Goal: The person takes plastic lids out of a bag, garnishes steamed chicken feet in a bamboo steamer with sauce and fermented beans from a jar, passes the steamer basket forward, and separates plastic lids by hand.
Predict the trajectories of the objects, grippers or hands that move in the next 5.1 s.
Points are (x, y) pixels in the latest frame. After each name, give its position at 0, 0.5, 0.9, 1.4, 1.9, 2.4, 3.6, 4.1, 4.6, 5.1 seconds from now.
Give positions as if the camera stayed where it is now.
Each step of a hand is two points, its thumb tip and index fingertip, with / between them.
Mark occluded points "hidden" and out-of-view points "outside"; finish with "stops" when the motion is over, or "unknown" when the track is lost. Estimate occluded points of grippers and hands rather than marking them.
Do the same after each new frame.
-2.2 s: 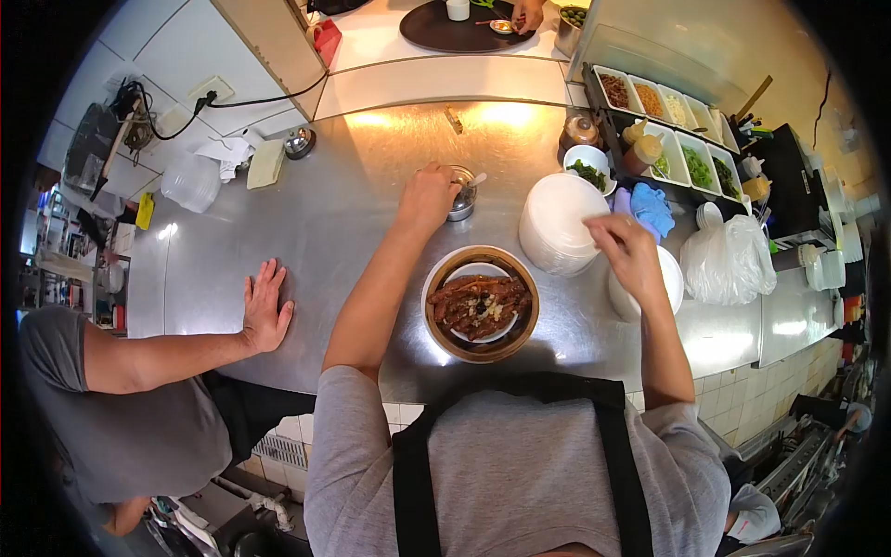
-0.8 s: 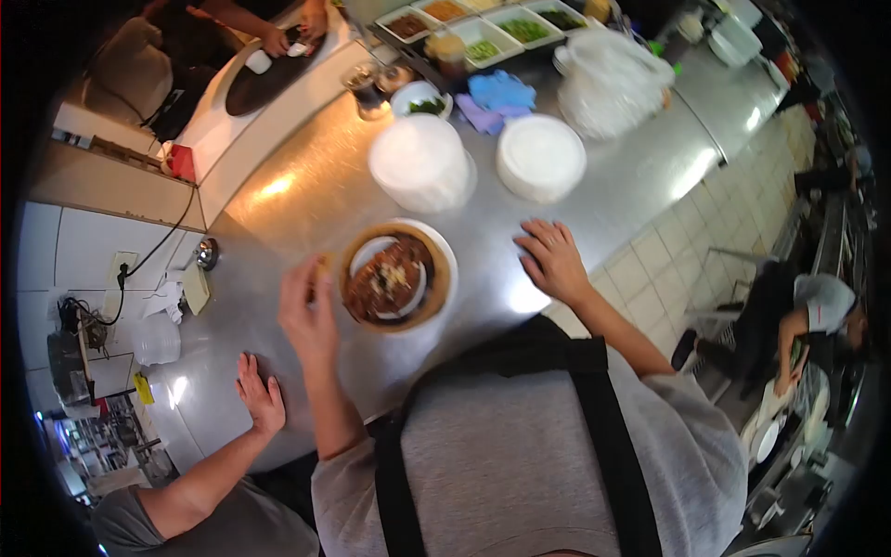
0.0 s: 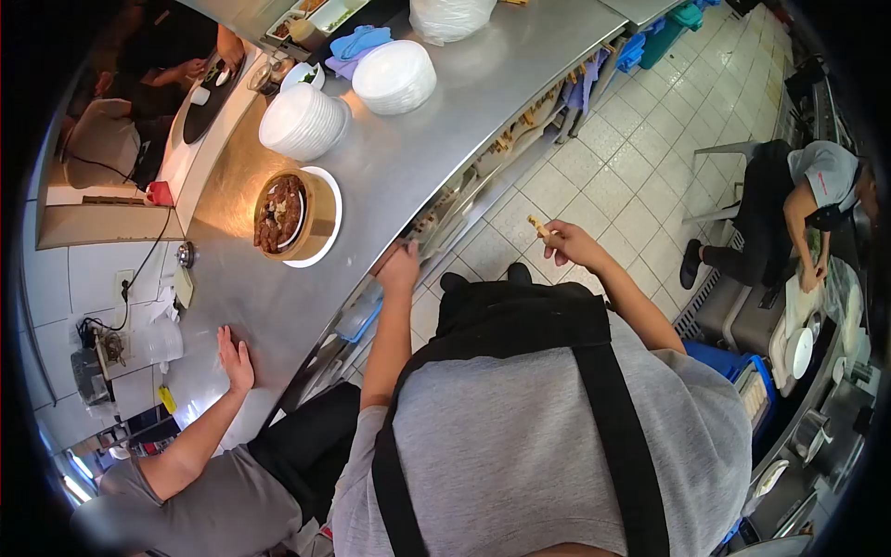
bamboo steamer of chicken feet on a white plate: (295, 216) (295, 216) (295, 216) (295, 216) (295, 216) (295, 216) (295, 216) (283, 229) (221, 208) (196, 169)
wooden clothespin: (539, 227) (503, 220) (469, 229) (473, 223) (470, 216) (474, 212) hidden hidden hidden hidden
blue hanger line of wooden clothespins: (466, 181) (442, 234) (441, 234) (443, 232) (442, 230) (439, 238) (401, 241) hidden hidden hidden
left hand: (419, 246)/(399, 237) (427, 269)/(411, 269) (427, 270)/(410, 270) (425, 271)/(411, 271) (425, 269)/(410, 270) (425, 271)/(409, 269) (421, 260)/(407, 238) (298, 271)/(280, 272) (224, 238)/(223, 237) (217, 190)/(213, 190)
right hand: (541, 238)/(540, 239) (507, 228)/(507, 233) (472, 237)/(474, 242) (475, 231)/(477, 236) (471, 224)/(474, 229) (478, 221)/(479, 227) (408, 184)/(400, 179) (316, 215)/(309, 193) (315, 212)/(309, 208) (269, 32)/(265, 34)

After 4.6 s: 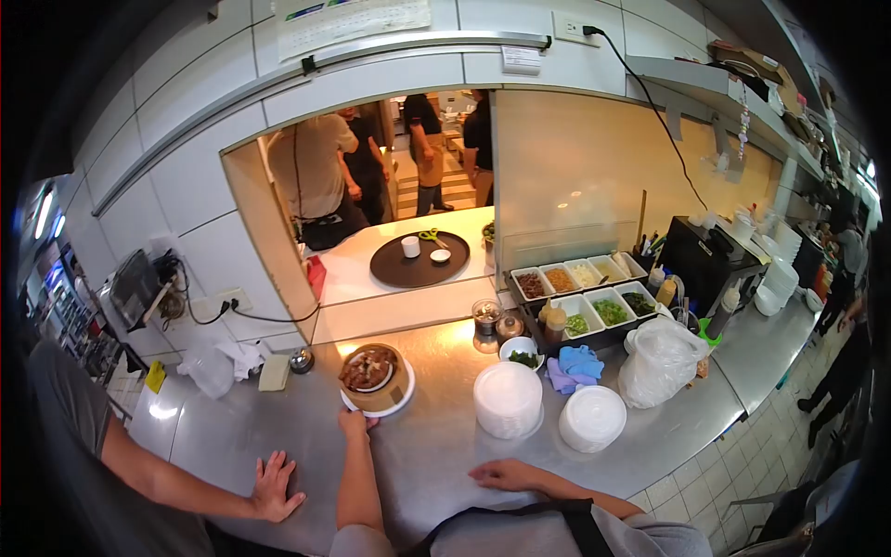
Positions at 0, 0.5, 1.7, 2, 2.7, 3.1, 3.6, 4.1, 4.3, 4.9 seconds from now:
bamboo steamer of chicken feet on a white plate: (376, 379) (376, 312) stops
blue hanger line of wooden clothespins: hidden hidden hidden hidden hidden hidden (565, 500) (569, 527) (572, 527) hidden
white paper order ticket: (521, 60) (521, 60) (347, 422) (258, 368) (240, 354) stops
left hand: (359, 404)/(356, 399) (379, 354)/(373, 348) (354, 427)/(349, 408) (265, 373)/(259, 362) (255, 366)/(240, 367) (353, 493)/(348, 467) (318, 506)/(308, 476) outside outside outside
right hand: (479, 485)/(470, 472) (586, 349)/(572, 335) (426, 457)/(418, 442) (443, 484)/(432, 463) (440, 480)/(433, 458) (448, 487)/(446, 470) outside (588, 527)/(584, 520) (589, 532)/(584, 532) (577, 546)/(569, 549)

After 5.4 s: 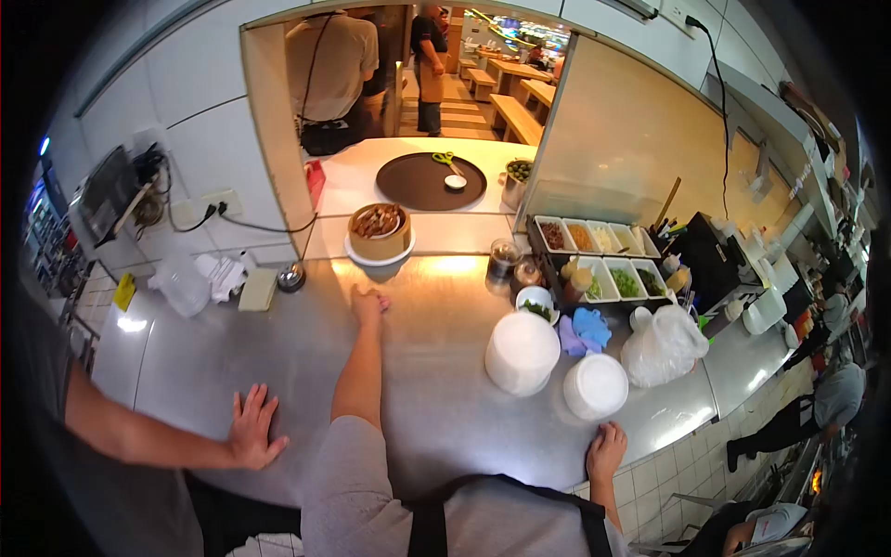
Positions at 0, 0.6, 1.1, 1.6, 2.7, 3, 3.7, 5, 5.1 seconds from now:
short stack of plastic lids: (596, 387) (596, 387) (596, 387) (606, 388) (594, 410) (580, 428) (556, 449) (542, 449) (541, 449)
tall stack of plastic lids: (522, 352) (522, 352) (522, 352) (522, 352) (522, 352) (522, 352) (537, 359) stops
left hand: (373, 291)/(358, 283) (374, 262)/(370, 255) (393, 329)/(394, 327) (499, 345)/(487, 338) (540, 384)/(527, 364) (564, 429)/(557, 417) (526, 364)/(514, 353) (533, 445)/(520, 423) (531, 446)/(517, 425)
right hand: (604, 438)/(605, 428) (603, 437)/(605, 423) (614, 430)/(615, 422) (629, 386)/(627, 381) (627, 399)/(628, 393) (615, 421)/(617, 416) (590, 432)/(592, 428) (581, 445)/(583, 433) (578, 446)/(582, 433)

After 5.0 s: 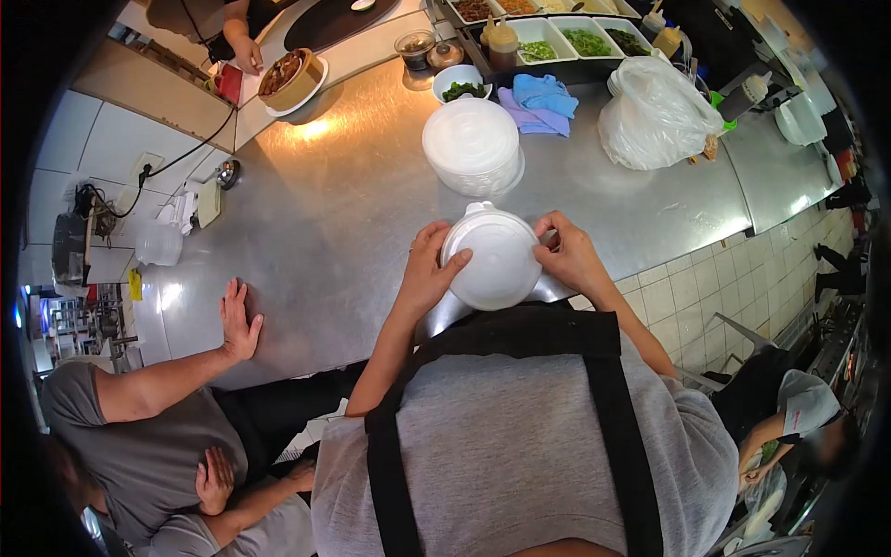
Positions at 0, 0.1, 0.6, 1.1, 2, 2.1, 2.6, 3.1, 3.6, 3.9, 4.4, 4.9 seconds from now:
short stack of plastic lids: (490, 259) (492, 259) (483, 266) (486, 267) (484, 269) (482, 268) (453, 275) (390, 261) stops
blue cleaning cloth: (544, 95) (544, 95) (544, 95) (544, 95) (544, 95) (544, 95) (544, 95) (544, 95) (531, 91) (526, 82) (704, 206) (618, 223)
clear round plastic lid: hidden hidden hidden hidden hidden hidden hidden (519, 204) (522, 244) (516, 242) (530, 233) (531, 226)
clear round plastic lid: hidden hidden hidden hidden hidden hidden hidden (519, 204) (522, 244) (516, 242) (530, 233) (531, 226)
left hand: (468, 256)/(452, 229) (470, 256)/(454, 232) (467, 262)/(452, 227) (474, 265)/(461, 223) (448, 225)/(471, 225) (444, 226)/(469, 226) (431, 246)/(437, 231) (446, 240)/(444, 227) (489, 252)/(489, 245) (479, 252)/(478, 247) (492, 241)/(490, 236) (499, 240)/(499, 229)
right hand: (537, 250)/(540, 233) (534, 252)/(540, 233) (493, 235)/(490, 217) (500, 238)/(502, 222) (520, 253)/(521, 243) (519, 249)/(516, 239) (499, 258)/(500, 251) (534, 233)/(545, 222) (552, 106)/(550, 98) (548, 88)/(542, 77) (713, 223)/(713, 213) (641, 217)/(636, 200)

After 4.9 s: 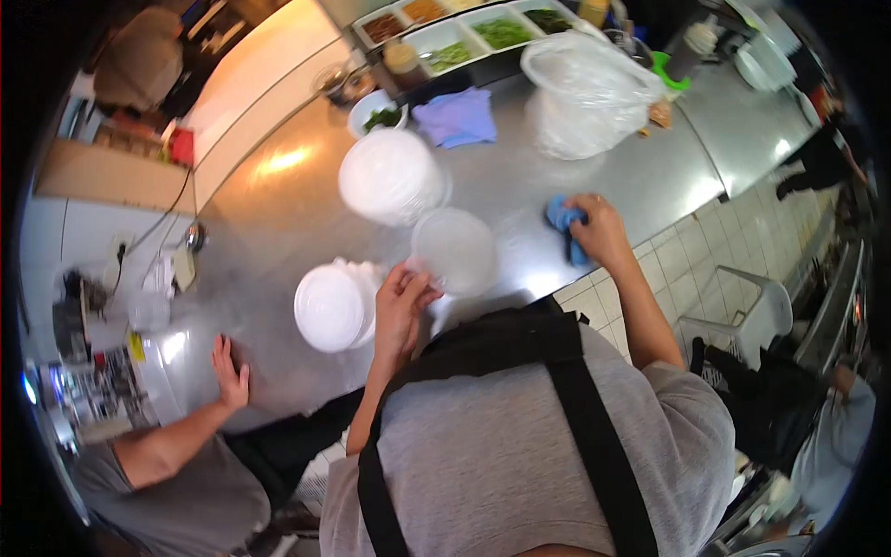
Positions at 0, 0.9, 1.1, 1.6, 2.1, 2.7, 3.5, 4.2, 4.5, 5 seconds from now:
tall stack of plastic lids: (391, 177) (391, 177) (391, 177) (391, 177) (391, 177) (391, 177) (391, 177) (391, 177) (392, 177) (350, 179)
blue cleaning cloth: (565, 220) (467, 103) stops
clear round plastic lid: (454, 252) (448, 262) (444, 265) (427, 245) (425, 243) (419, 246) (532, 225) (502, 184) stops
clear round plastic lid: (454, 252) (448, 263) (443, 266) (425, 245) (424, 243) (419, 245) (501, 233) (523, 214) stops
left hand: (422, 274)/(423, 262) (419, 280)/(424, 272) (413, 285)/(419, 276) (415, 291)/(415, 279) (421, 294)/(414, 278) (423, 292)/(416, 281) (471, 273)/(470, 269) (331, 295)/(321, 285) (305, 321)/(297, 310) (320, 317)/(316, 301)
right hand: (583, 213)/(574, 196) (435, 288)/(440, 275) (432, 288)/(435, 277) (423, 289)/(425, 281) (427, 282)/(429, 273) (429, 275)/(429, 272) (575, 228)/(572, 233) (535, 214)/(539, 190) (412, 218)/(435, 161) (376, 256)/(378, 237)

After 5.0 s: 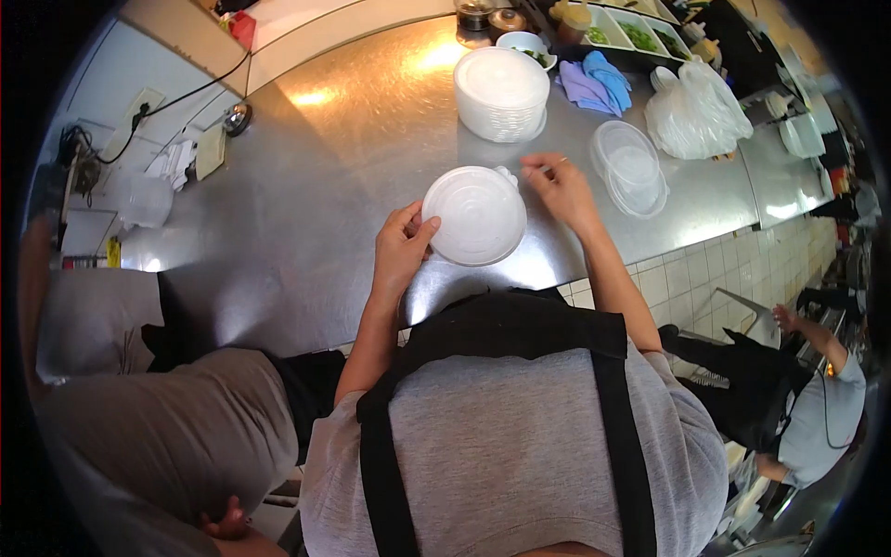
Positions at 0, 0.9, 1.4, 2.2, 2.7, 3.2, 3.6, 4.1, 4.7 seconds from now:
short stack of plastic lids: (475, 216) (513, 239) (519, 233) (494, 216) (486, 205) stops
clear round plastic lid: hidden hidden hidden (628, 199) (593, 223) (575, 206) (569, 187) (630, 133) (605, 220)
clear round plastic lid: hidden hidden hidden (628, 199) (590, 222) (572, 205) (566, 187) (576, 230) (495, 178)
left hand: (438, 221)/(428, 205) (495, 252)/(479, 204) (501, 245)/(482, 193) (447, 217)/(450, 191) (580, 198)/(581, 202) (578, 209)/(571, 204) (565, 217)/(556, 209) (551, 233)/(548, 222) (563, 212)/(552, 189)
right hand: (529, 171)/(531, 155) (519, 188)/(513, 184) (511, 180)/(513, 176) (670, 159)/(669, 160) (607, 210)/(604, 200) (591, 215)/(590, 202) (581, 218)/(582, 215) (696, 163)/(688, 158) (595, 198)/(600, 190)

